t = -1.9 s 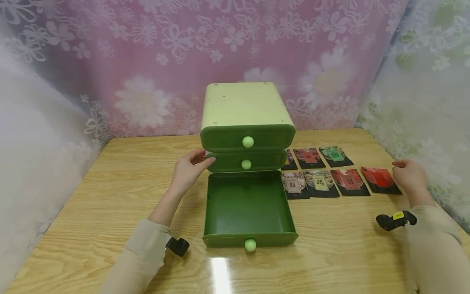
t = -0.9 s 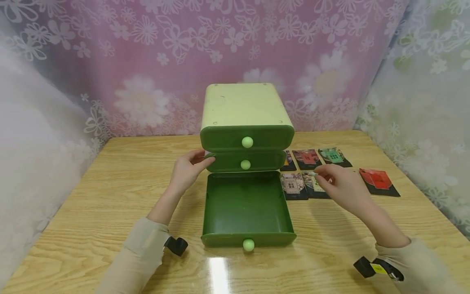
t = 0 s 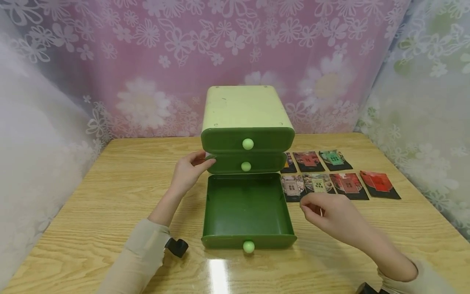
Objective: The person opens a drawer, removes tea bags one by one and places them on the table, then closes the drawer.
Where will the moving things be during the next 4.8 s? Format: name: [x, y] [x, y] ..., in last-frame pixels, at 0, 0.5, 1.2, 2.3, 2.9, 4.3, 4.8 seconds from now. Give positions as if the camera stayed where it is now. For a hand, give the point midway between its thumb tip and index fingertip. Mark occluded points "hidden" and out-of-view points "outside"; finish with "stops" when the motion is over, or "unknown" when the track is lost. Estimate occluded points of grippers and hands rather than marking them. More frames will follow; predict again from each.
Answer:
green plastic drawer with round knob: [247, 216] [247, 216] [247, 216] [249, 214] [248, 210] [248, 204] [247, 202]
right hand: [306, 208] [286, 238] [249, 258] [250, 248] [250, 242] [248, 229] [248, 227]

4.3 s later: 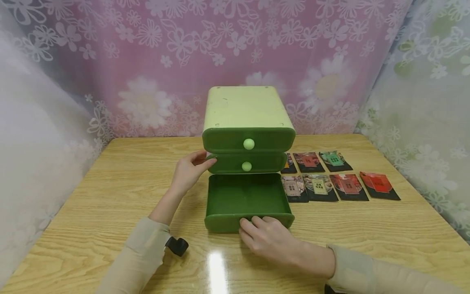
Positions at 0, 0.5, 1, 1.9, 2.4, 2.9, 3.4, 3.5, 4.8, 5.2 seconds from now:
green plastic drawer with round knob: [248, 203] [248, 202] [247, 200] [248, 197] [247, 195] [247, 193] [246, 191] [246, 191] [246, 187] [247, 185]
right hand: [248, 229] [248, 227] [247, 224] [248, 218] [248, 215] [248, 212] [247, 210] [248, 209] [247, 197] [247, 193]

